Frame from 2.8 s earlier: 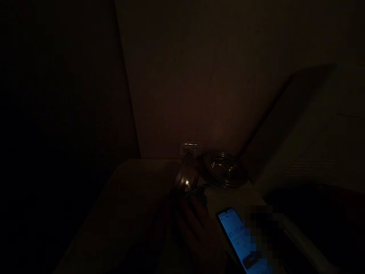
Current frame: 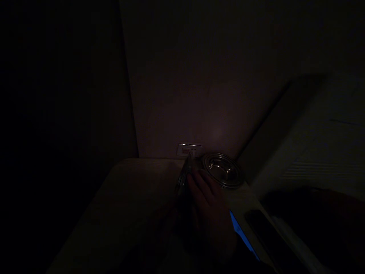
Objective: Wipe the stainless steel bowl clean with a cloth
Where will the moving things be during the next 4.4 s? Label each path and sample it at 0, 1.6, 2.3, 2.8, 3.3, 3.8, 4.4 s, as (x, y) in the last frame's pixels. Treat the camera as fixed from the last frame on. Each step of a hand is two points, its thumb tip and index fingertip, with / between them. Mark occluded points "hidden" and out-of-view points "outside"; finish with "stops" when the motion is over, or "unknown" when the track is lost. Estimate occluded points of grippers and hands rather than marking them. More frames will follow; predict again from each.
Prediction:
dark cloth: (186, 196) (188, 199) (180, 195) (181, 198) (183, 199) (185, 188) (188, 191)
right hand: (195, 194)/(185, 173) (181, 228)/(168, 214) (185, 218)/(175, 197) (190, 209)/(179, 188) (187, 203)/(178, 184) (192, 196)/(182, 177) (185, 205)/(174, 188)

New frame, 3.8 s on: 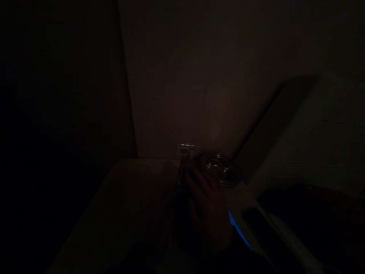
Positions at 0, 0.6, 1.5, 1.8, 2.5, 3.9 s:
stainless steel bowl: (183, 172) (186, 175) (187, 172) (187, 177) (180, 181) (186, 173)
dark cloth: (185, 190) (188, 193) (184, 193) (187, 198) (184, 191) (184, 193)
right hand: (192, 198)/(182, 180) (185, 207)/(175, 190) (193, 203)/(183, 186) (190, 213)/(179, 198) (193, 204)/(183, 184) (186, 207)/(174, 186)

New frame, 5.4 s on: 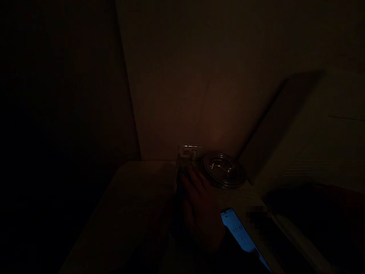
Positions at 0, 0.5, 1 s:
stainless steel bowl: (180, 174) (188, 180) hidden
dark cloth: (182, 183) (190, 198) (186, 198)
right hand: (189, 201)/(179, 178) (191, 214)/(182, 191) (189, 216)/(179, 194)

